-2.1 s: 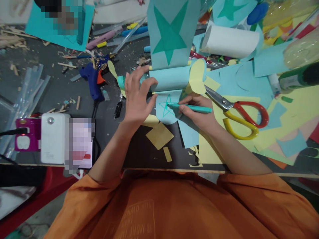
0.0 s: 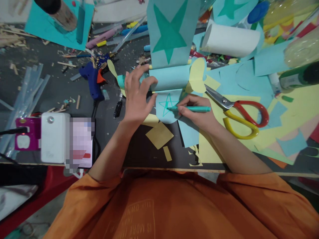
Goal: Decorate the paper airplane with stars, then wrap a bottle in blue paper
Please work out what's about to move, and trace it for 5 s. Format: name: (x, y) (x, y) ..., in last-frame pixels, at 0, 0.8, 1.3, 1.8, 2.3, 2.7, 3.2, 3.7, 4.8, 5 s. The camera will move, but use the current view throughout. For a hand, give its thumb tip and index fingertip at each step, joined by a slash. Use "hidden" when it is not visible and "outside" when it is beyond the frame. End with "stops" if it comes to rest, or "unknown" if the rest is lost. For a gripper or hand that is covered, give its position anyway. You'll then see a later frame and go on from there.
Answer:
right hand: (175, 108)/(179, 111) (177, 105)/(180, 107) (179, 104)/(181, 106) (180, 107)/(182, 111) (178, 103)/(182, 104) (179, 108)/(181, 111) (177, 105)/(180, 104) (179, 103)/(182, 104) stops

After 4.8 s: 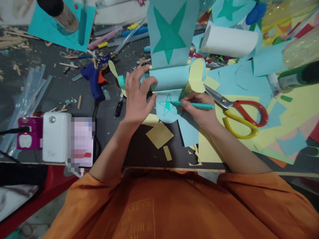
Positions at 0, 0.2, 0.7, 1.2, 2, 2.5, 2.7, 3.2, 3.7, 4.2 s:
right hand: (180, 104)/(181, 105) (178, 103)/(181, 106) (181, 104)/(182, 107) (181, 106)/(181, 109) (181, 107)/(182, 111) (180, 106)/(183, 110) (182, 106)/(183, 110) (182, 106)/(184, 110) (183, 106)/(185, 110) (181, 108)/(183, 113)

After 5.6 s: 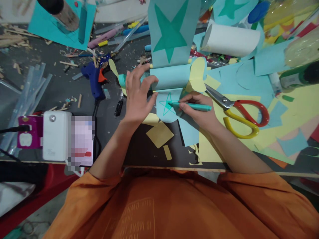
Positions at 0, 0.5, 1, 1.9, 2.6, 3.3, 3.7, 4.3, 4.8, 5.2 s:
teal marker pen: (190, 106) (194, 104) (192, 101) (196, 99) (195, 95) (192, 100) (194, 96) (193, 101) (193, 100) (195, 98)
left hand: (156, 93)/(156, 83) (157, 93)/(156, 83) (158, 92)/(156, 83) (161, 95)/(155, 104) (159, 99)/(154, 105) stops
right hand: (175, 105)/(178, 106) (179, 102)/(182, 103) (179, 102)/(182, 101) (187, 97)/(184, 98) (185, 94)/(184, 93) (180, 100)/(180, 100) (183, 96)/(184, 94) (180, 100)/(181, 100) (180, 99)/(181, 100) (183, 96)/(184, 96)

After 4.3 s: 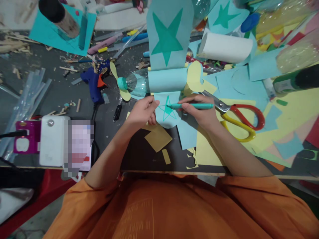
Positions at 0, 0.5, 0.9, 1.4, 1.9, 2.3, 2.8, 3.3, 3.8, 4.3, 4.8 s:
teal marker pen: (190, 106) (191, 105) (193, 102) (193, 103) (194, 102) (193, 104) (193, 104) (195, 105) (195, 103) (183, 109) (182, 110)
right hand: (179, 104)/(179, 104) (178, 103)/(179, 104) (181, 101)/(181, 101) (181, 101)/(182, 102) (182, 100)/(182, 101) (181, 102)/(181, 103) (182, 102)/(181, 102) (183, 103)/(182, 104) (188, 100)/(182, 99) (174, 111)/(172, 108) (174, 111)/(171, 110)

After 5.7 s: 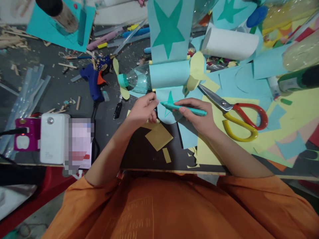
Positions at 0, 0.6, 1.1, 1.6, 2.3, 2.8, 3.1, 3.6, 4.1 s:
teal marker pen: (184, 108) (185, 108) (185, 108) (186, 108) (186, 109) (188, 108) (191, 105) (188, 108) (189, 106)
right hand: (176, 108)/(174, 108) (177, 108)/(174, 108) (178, 108)/(174, 108) (178, 107)/(175, 108) (179, 106)/(176, 108) (181, 105)/(178, 107) (184, 102)/(180, 103) (180, 105)/(177, 108) (181, 104)/(178, 106)

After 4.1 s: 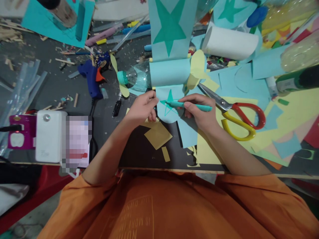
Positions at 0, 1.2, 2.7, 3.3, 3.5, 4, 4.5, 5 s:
teal marker pen: (188, 105) (191, 105) (191, 106) (193, 103) (193, 109) (189, 114) stops
right hand: (181, 103)/(178, 104) (182, 102)/(179, 104) (183, 104)/(180, 106) (189, 99)/(181, 100) (183, 107)/(179, 105) (177, 113)/(176, 115) stops

